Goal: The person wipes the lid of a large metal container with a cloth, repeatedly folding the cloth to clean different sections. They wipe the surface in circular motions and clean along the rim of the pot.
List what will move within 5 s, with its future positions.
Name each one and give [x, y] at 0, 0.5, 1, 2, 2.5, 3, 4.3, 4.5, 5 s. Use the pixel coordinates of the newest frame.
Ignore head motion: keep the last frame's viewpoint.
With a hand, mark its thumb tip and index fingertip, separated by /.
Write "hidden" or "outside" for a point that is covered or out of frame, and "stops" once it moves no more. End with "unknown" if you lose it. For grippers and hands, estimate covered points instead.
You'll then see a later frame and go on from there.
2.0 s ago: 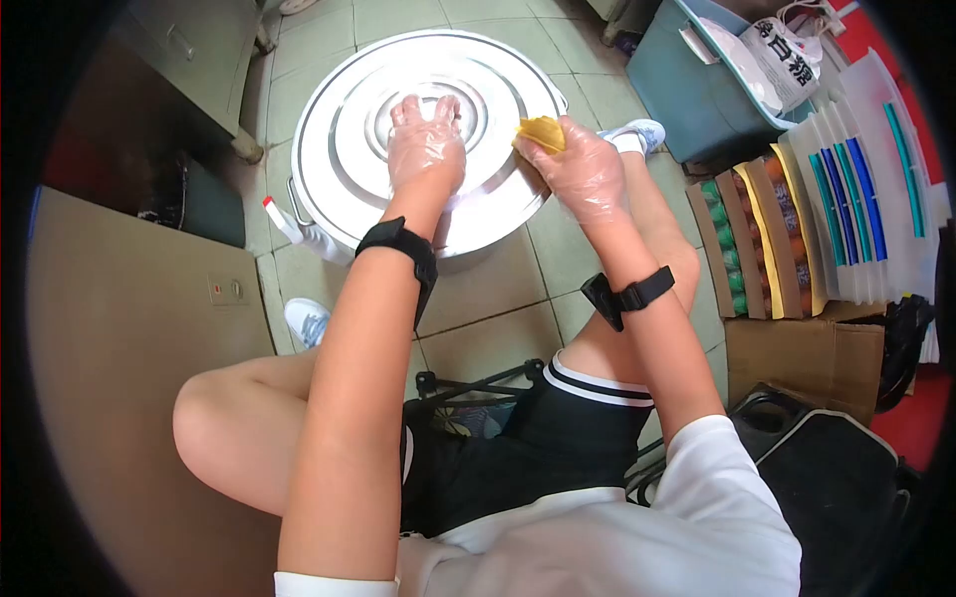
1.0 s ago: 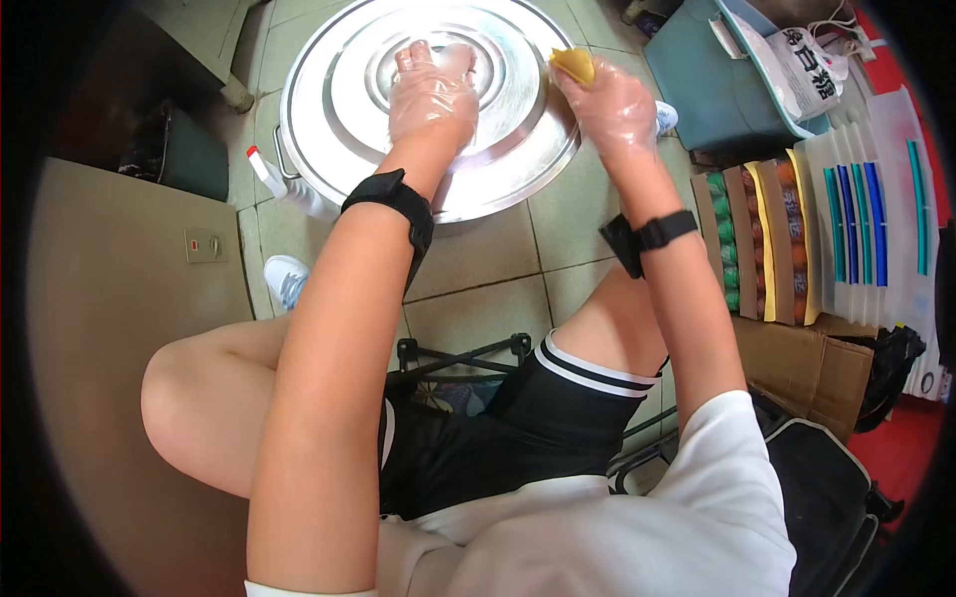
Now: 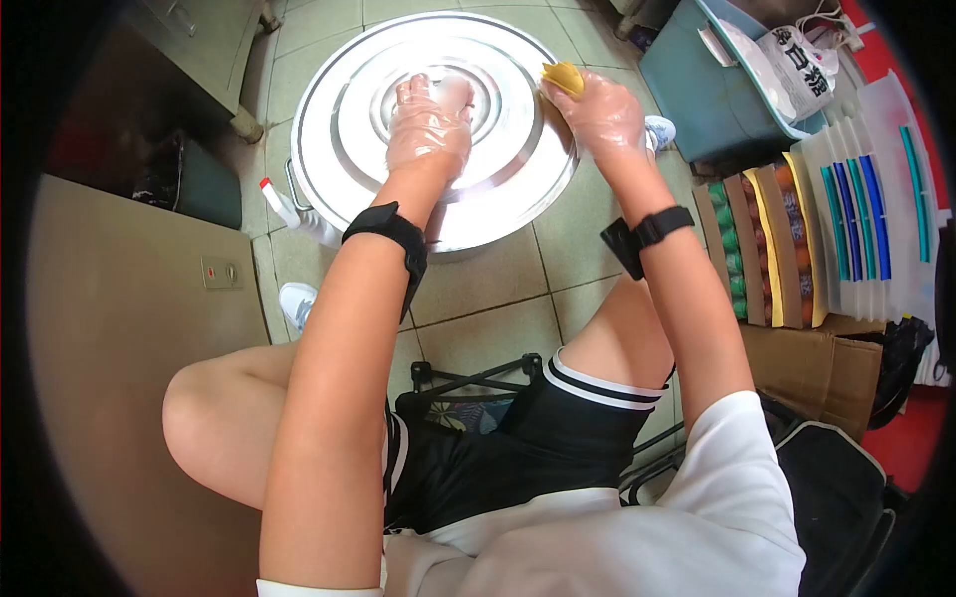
yellow cloth: [563, 79] [505, 179] [570, 70] [577, 89] [556, 148] [556, 156] [583, 172] [597, 133] [604, 122]
right hand: [545, 86]/[574, 88] [499, 189]/[524, 179] [550, 74]/[579, 74] [555, 92]/[579, 98] [536, 157]/[559, 152] [534, 163]/[551, 157] [567, 158]/[571, 160] [578, 121]/[585, 129] [583, 121]/[592, 115]

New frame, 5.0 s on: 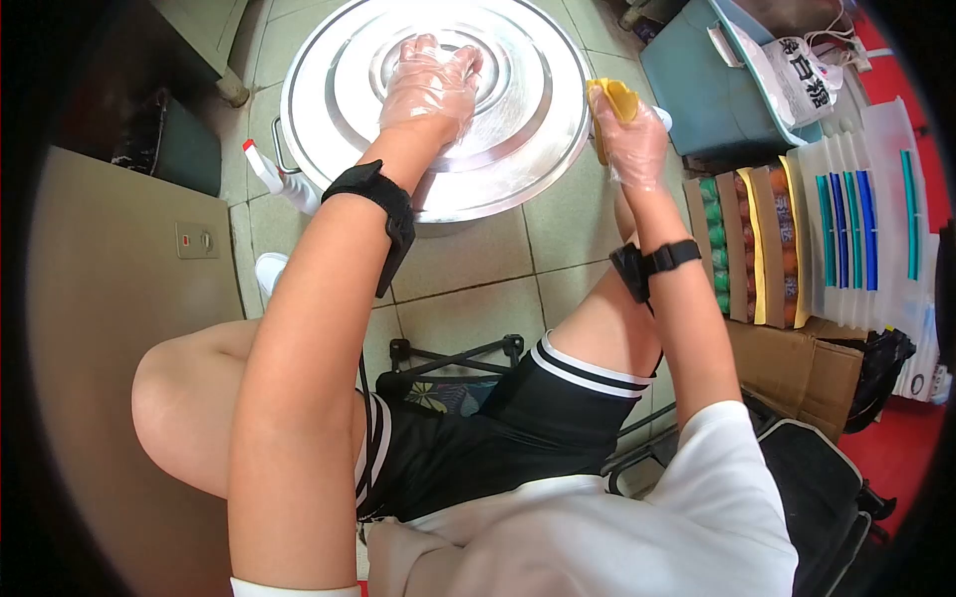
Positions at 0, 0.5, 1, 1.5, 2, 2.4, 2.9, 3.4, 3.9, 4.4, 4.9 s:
yellow cloth: [614, 104] [601, 136] [476, 163] [547, 169] [623, 181] [619, 180] [597, 153] [550, 149] [589, 122] [477, 197] [591, 104]
left hand: [468, 74]/[470, 55] [468, 76]/[472, 57] [471, 74]/[461, 46] [474, 75]/[450, 37] [468, 71]/[435, 43] [455, 83]/[442, 52] [429, 87]/[436, 65] [465, 68]/[442, 53] [467, 61]/[449, 64] [466, 65]/[443, 66] [466, 68]/[440, 64]
right hand: [594, 101]/[602, 97] [581, 140]/[597, 135] [477, 182]/[495, 164] [528, 174]/[540, 163] [635, 151]/[625, 158] [628, 151]/[619, 157] [580, 143]/[593, 144] [529, 160]/[544, 150] [560, 124]/[578, 124] [481, 208]/[499, 189] [566, 103]/[587, 100]

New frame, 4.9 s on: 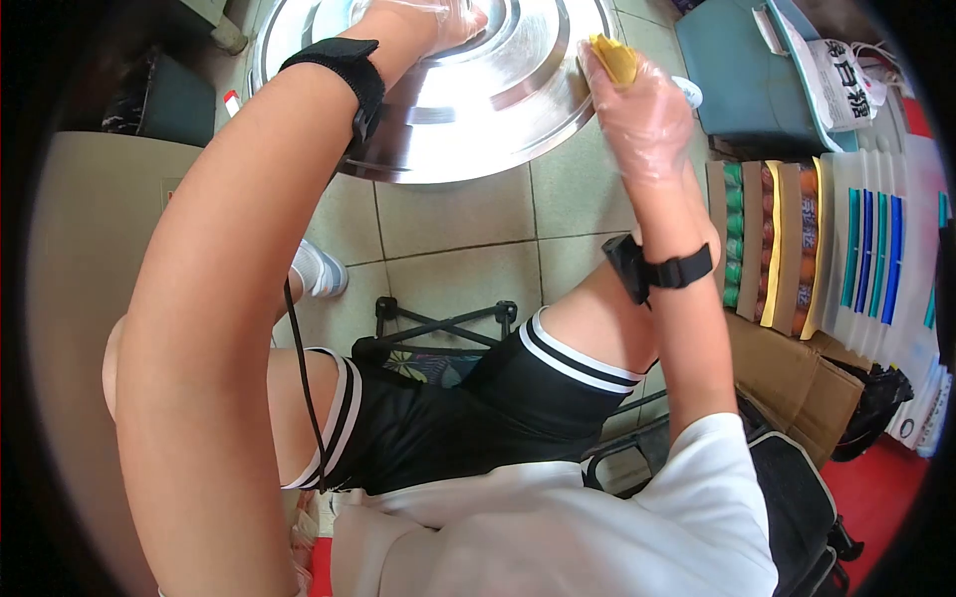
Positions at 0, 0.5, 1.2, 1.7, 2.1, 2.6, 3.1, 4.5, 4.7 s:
yellow cloth: [614, 61] [617, 99] [564, 141] [548, 152] [618, 86] [624, 92] [630, 80] [484, 157] [607, 93]
right hand: [583, 56]/[610, 56] [592, 86]/[600, 91] [545, 139]/[562, 116] [536, 151]/[547, 134] [593, 91]/[606, 84] [598, 80]/[607, 77] [614, 66]/[629, 84] [472, 166]/[491, 146] [584, 93]/[607, 100]

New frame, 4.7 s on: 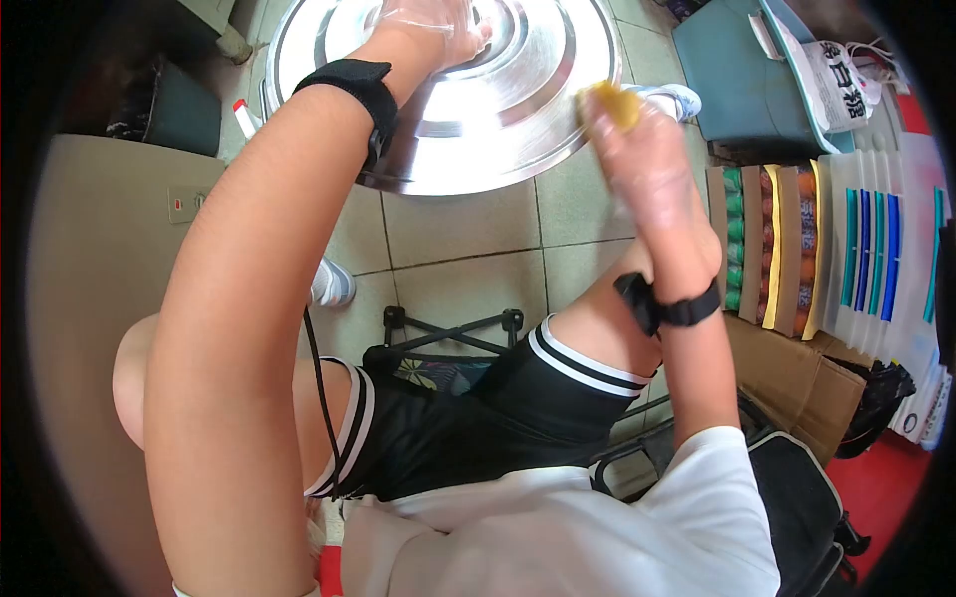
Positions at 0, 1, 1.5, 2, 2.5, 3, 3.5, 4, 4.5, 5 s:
yellow cloth: [612, 104] [617, 112] [467, 180] [589, 116] [619, 83] [543, 138] [600, 93] [613, 144] [644, 155] [608, 121]
left hand: [465, 29]/[442, 27] [465, 16]/[446, 20] [470, 13]/[446, 14] [468, 20]/[443, 22] [464, 34]/[434, 34] [484, 20]/[441, 2] [478, 19]/[435, 5] [487, 19]/[443, 8] [476, 22]/[444, 1] [491, 25]/[455, 10]
right hand: [591, 106]/[612, 112] [593, 119]/[609, 118] [462, 195]/[481, 162] [566, 122]/[586, 113] [599, 88]/[620, 92] [530, 151]/[555, 140] [587, 99]/[606, 101] [589, 140]/[598, 135] [629, 129]/[631, 134] [588, 116]/[607, 113]

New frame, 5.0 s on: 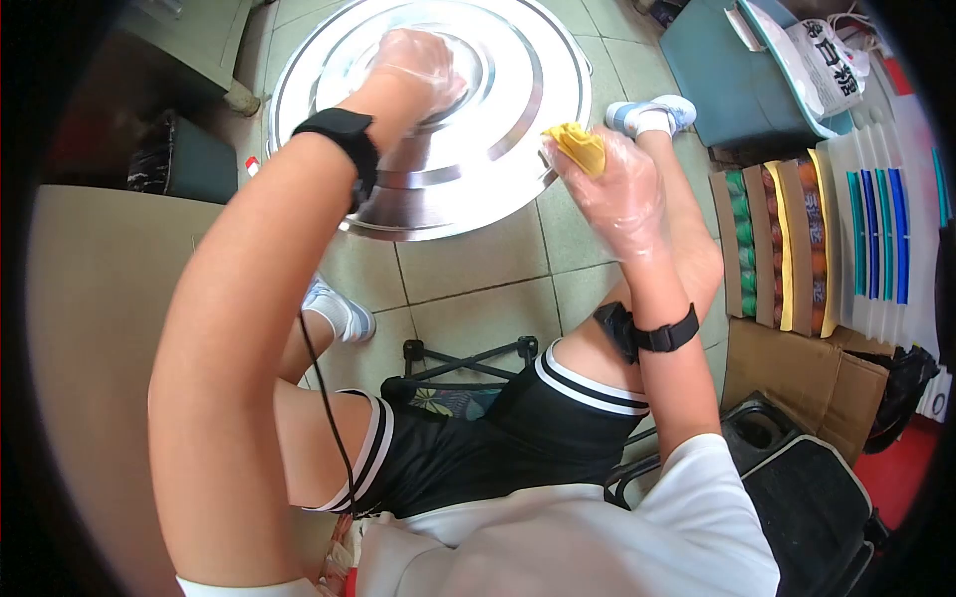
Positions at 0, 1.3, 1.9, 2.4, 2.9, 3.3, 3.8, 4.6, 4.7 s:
yellow cloth: [578, 149] [577, 63] [553, 139] [587, 53] [511, 177] [579, 62] [560, 113] [587, 88] [577, 84]
right hand: [557, 149]/[577, 141] [561, 71]/[594, 77] [536, 149]/[556, 137] [568, 57]/[594, 62] [501, 185]/[514, 168] [555, 66]/[590, 77] [541, 122]/[570, 123] [568, 96]/[595, 103] [562, 91]/[591, 97]

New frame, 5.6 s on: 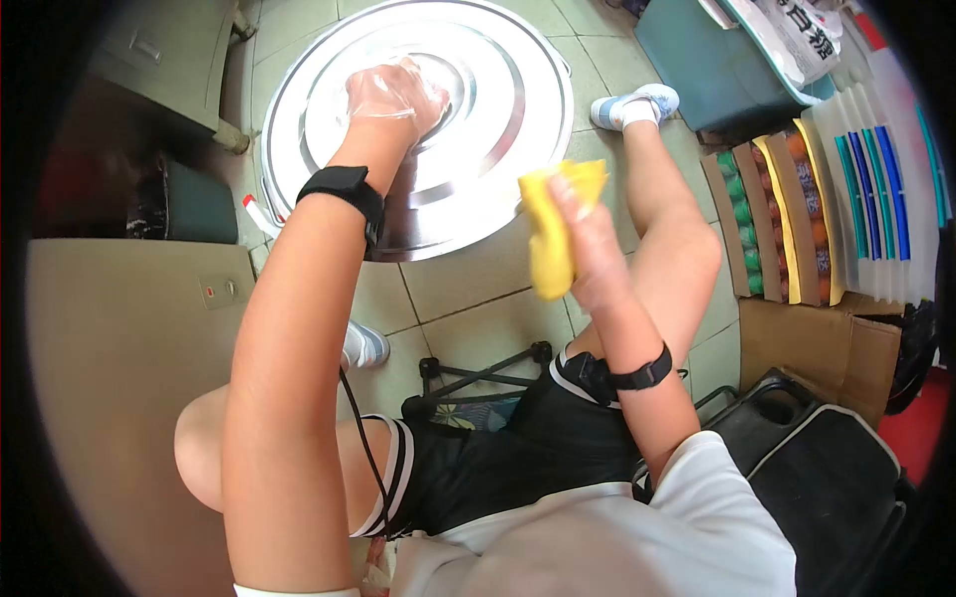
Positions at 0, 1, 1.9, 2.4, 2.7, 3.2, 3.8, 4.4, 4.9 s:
yellow cloth: [556, 221] [608, 190] [577, 133] [469, 230] [580, 115] [479, 221] [500, 191] [559, 110] [516, 184]
right hand: [558, 173]/[535, 195] [635, 159]/[609, 156] [560, 132]/[572, 124] [466, 240]/[477, 214] [559, 124]/[576, 117] [468, 236]/[477, 202] [490, 204]/[512, 185] [541, 119]/[565, 118] [497, 200]/[522, 183]

